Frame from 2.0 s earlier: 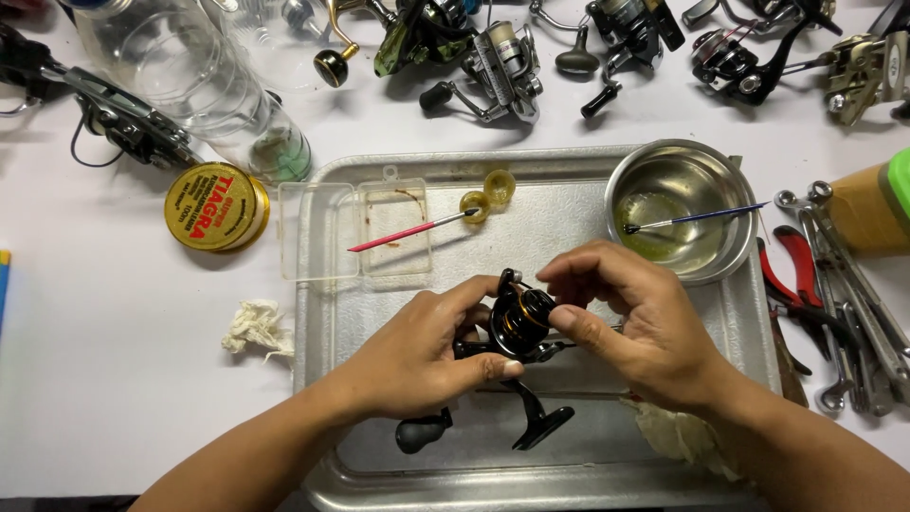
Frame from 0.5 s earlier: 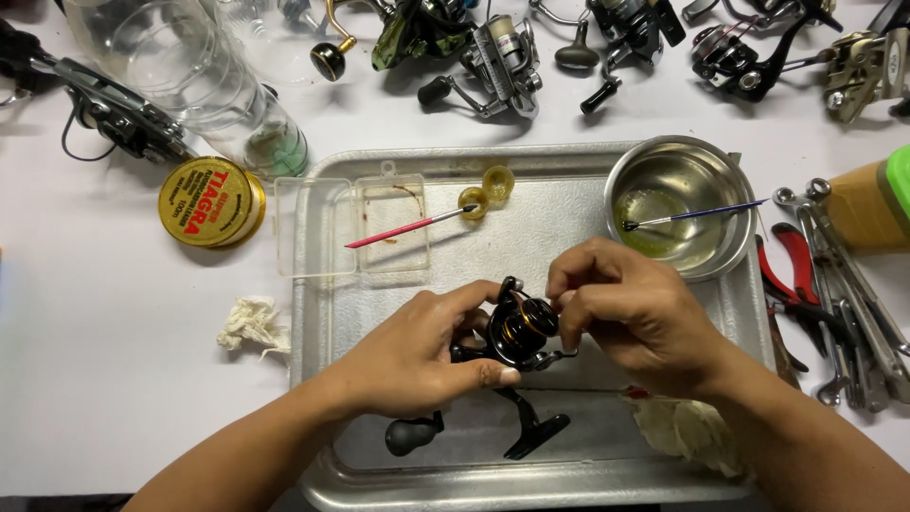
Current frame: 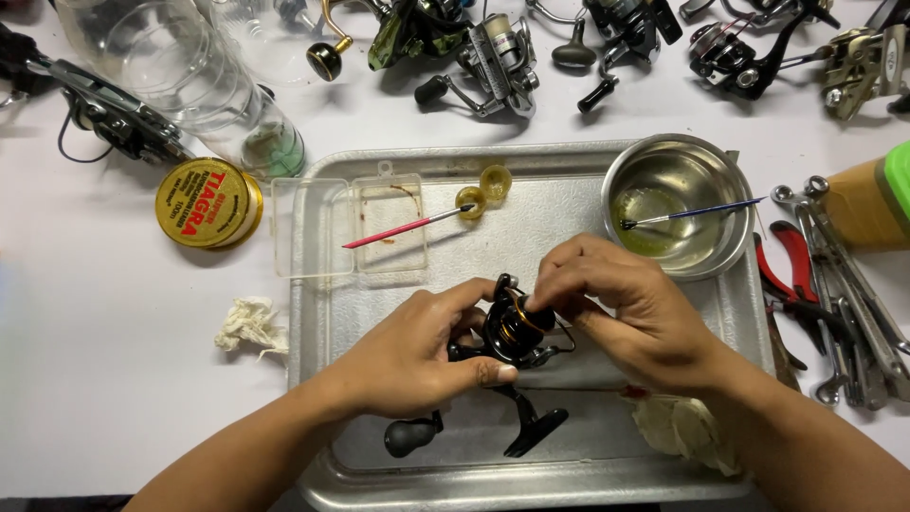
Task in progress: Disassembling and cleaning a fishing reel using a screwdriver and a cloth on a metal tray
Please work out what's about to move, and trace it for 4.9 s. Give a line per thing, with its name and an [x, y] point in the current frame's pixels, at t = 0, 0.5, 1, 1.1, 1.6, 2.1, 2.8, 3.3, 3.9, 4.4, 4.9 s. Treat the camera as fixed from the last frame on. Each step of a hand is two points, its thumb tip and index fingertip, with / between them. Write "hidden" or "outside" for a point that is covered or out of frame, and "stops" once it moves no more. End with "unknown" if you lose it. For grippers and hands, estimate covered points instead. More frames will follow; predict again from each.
black and gold spinning reel: [510, 338] [505, 330] [507, 332] [507, 332] [508, 336] [511, 341] [506, 341] [514, 377] [509, 360] [515, 369] [508, 349]
left hand: [518, 375]/[520, 320] [515, 365]/[515, 307] [515, 367]/[513, 303] [518, 368]/[513, 309] [515, 371]/[512, 310] [520, 377]/[509, 321] [516, 377]/[510, 317] [515, 412]/[521, 343] [511, 396]/[517, 340] [515, 405]/[521, 339] [515, 387]/[512, 332]
right hand: [562, 305]/[536, 310] [539, 313]/[529, 285] [548, 298]/[523, 289] [562, 305]/[531, 311] [540, 324]/[530, 291] [594, 328]/[589, 350] [546, 326]/[536, 315] [555, 362]/[564, 364] [544, 336]/[535, 328] [570, 340]/[574, 358] [546, 326]/[552, 323]

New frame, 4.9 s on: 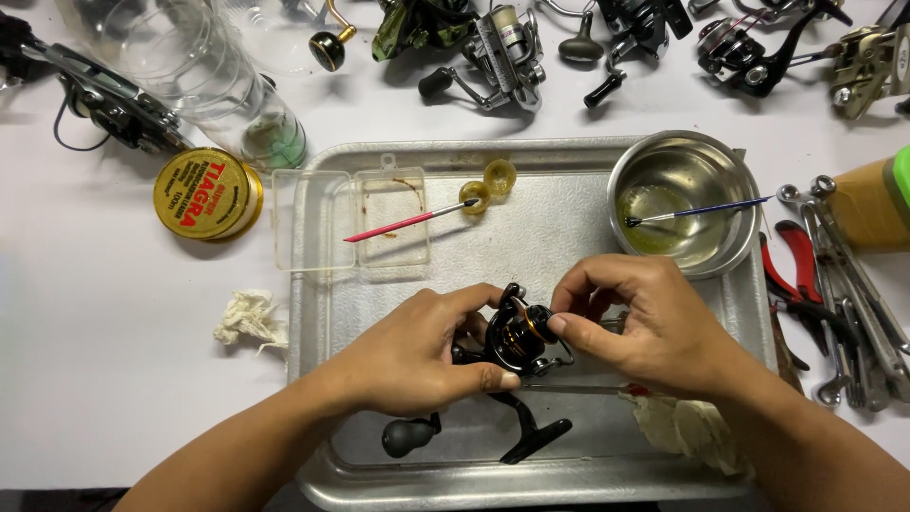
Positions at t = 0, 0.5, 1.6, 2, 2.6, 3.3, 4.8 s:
black and gold spinning reel: [512, 346] [514, 352] [512, 380] [515, 390] [513, 378] [507, 337] [510, 342]
left hand: [519, 384]/[515, 328] [519, 390]/[520, 331] [511, 414]/[529, 365] [504, 422]/[524, 388] [506, 405]/[529, 370] [516, 375]/[498, 314] [520, 380]/[497, 327]
right hand: [551, 322]/[557, 320] [567, 311]/[557, 319] [572, 351]/[556, 360] [569, 371]/[575, 373] [564, 354]/[560, 362] [540, 308]/[549, 309] [553, 301]/[539, 293]

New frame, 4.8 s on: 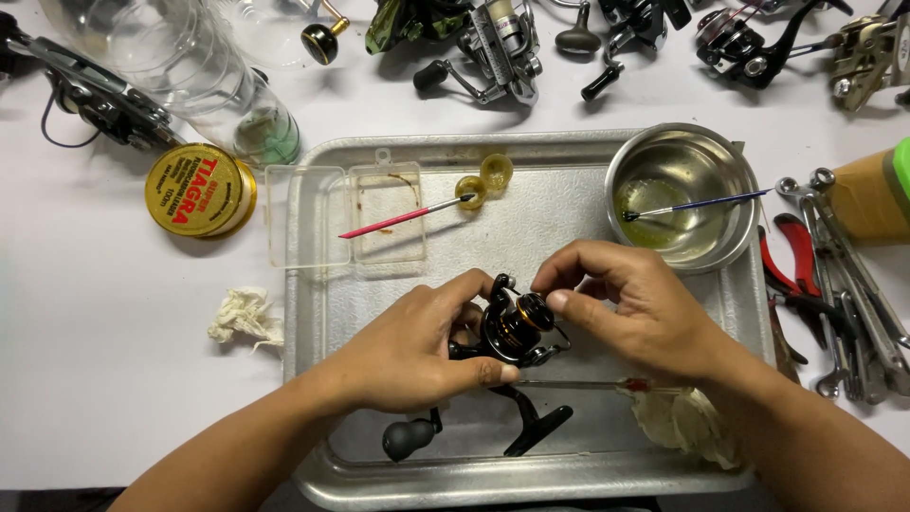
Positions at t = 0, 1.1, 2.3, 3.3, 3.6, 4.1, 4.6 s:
black and gold spinning reel: [508, 338] [508, 343] [506, 356] [512, 364] [506, 354] stops
left hand: [517, 377]/[495, 324] [518, 381]/[493, 327] [514, 395]/[491, 332] [517, 403]/[503, 340] [515, 392]/[489, 343] [516, 398]/[487, 342] [514, 393]/[491, 335]
right hand: [551, 298]/[537, 289] [552, 310]/[539, 320] [564, 339]/[578, 358] [572, 324]/[579, 345] [545, 342]/[523, 320] [569, 338]/[570, 351] [543, 338]/[541, 332]

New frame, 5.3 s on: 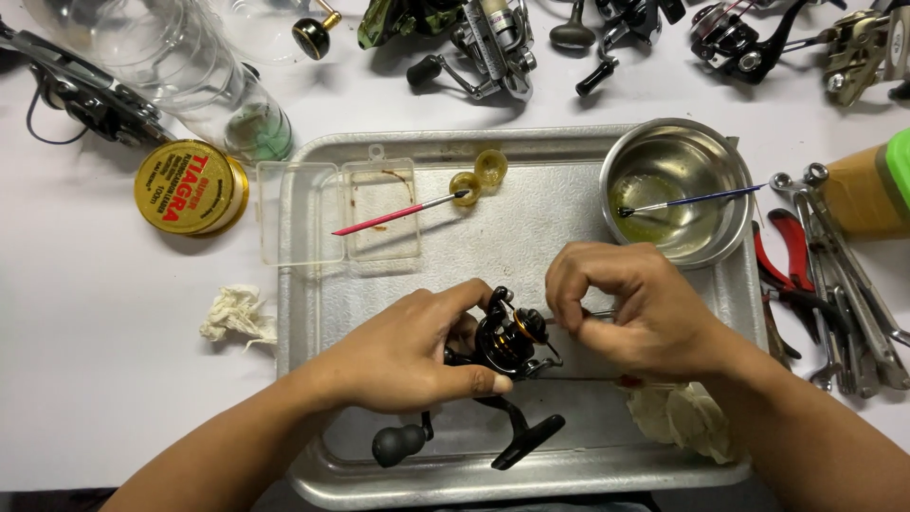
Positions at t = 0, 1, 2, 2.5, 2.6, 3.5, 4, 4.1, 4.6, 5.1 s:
right hand: [575, 320]/[572, 335] [554, 344]/[548, 340] [538, 315]/[534, 312] [558, 317]/[554, 334] [556, 303]/[549, 317] [537, 333]/[523, 308] [548, 325]/[534, 322] [553, 326]/[557, 343] [545, 323]/[539, 326] [540, 323]/[531, 325]

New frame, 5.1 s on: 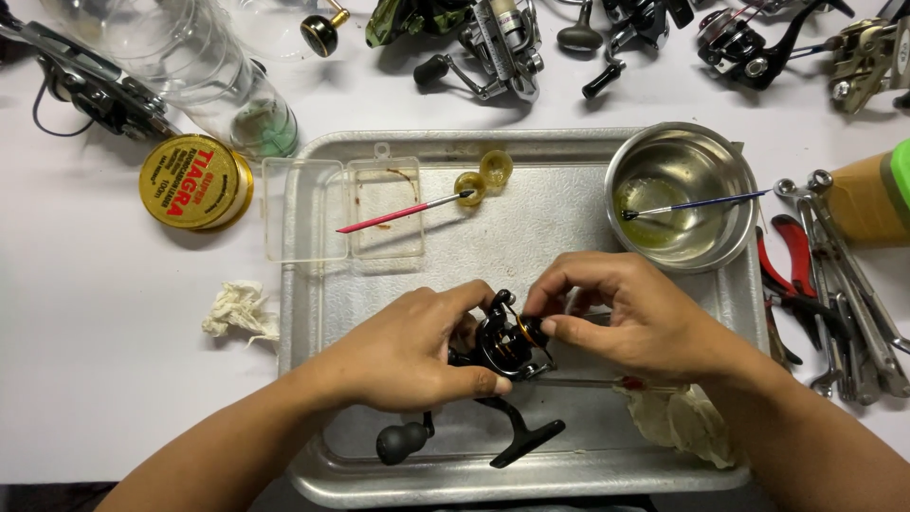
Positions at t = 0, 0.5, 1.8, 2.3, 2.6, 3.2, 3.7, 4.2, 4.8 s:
black and gold spinning reel: [500, 350] [499, 346] [498, 345] [498, 339] [497, 348] [498, 334] [490, 326] [495, 319] [498, 331]
left hand: [509, 388]/[490, 327] [509, 385]/[487, 329] [507, 383]/[484, 328] [507, 381]/[480, 325] [503, 388]/[485, 325] [504, 373]/[487, 312] [491, 361]/[488, 302] [497, 357]/[499, 296] [495, 366]/[495, 306]
right hand: [544, 324]/[535, 326] [555, 320]/[542, 324] [538, 322]/[535, 319] [563, 305]/[545, 305] [532, 346]/[519, 322] [535, 313]/[533, 306] [534, 302]/[529, 301] [544, 280]/[530, 279] [541, 295]/[542, 315]

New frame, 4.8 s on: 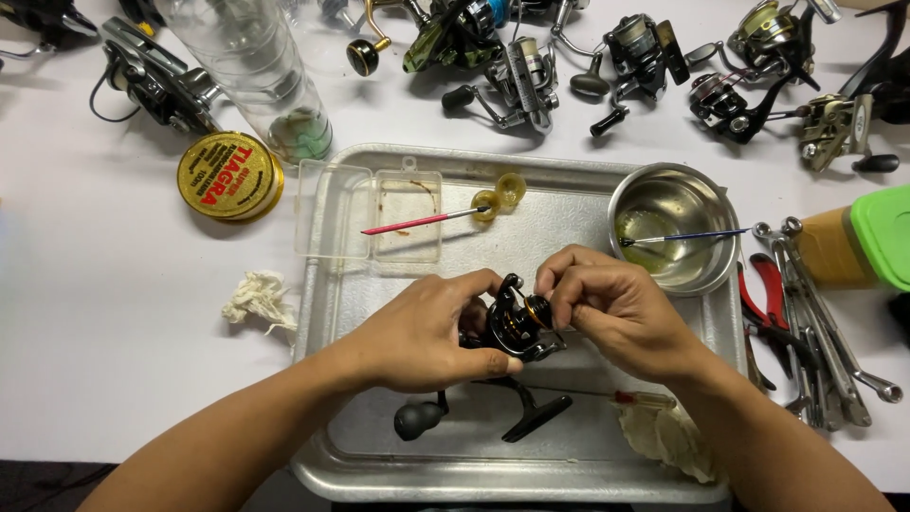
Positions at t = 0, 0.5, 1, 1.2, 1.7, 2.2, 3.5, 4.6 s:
black and gold spinning reel: [509, 334] [505, 327] [510, 336] [505, 329] [501, 346] [500, 355] [500, 350] [499, 360]
stained off-white cloth: [665, 438] [665, 438] [665, 438] [665, 438] [665, 438] [665, 438] [665, 438] [549, 351]
left hand: [508, 364]/[507, 311] [508, 357]/[507, 306] [509, 369]/[511, 316] [508, 362]/[509, 310] [504, 378]/[507, 324] [500, 389]/[508, 337] [502, 383]/[492, 338] [492, 400]/[510, 334]
right hand: [549, 304]/[550, 322] [541, 313]/[531, 286] [550, 302]/[555, 331] [552, 302]/[541, 297] [542, 333]/[540, 321] [546, 343]/[544, 334] [660, 373]/[659, 365] [544, 356]/[548, 351]

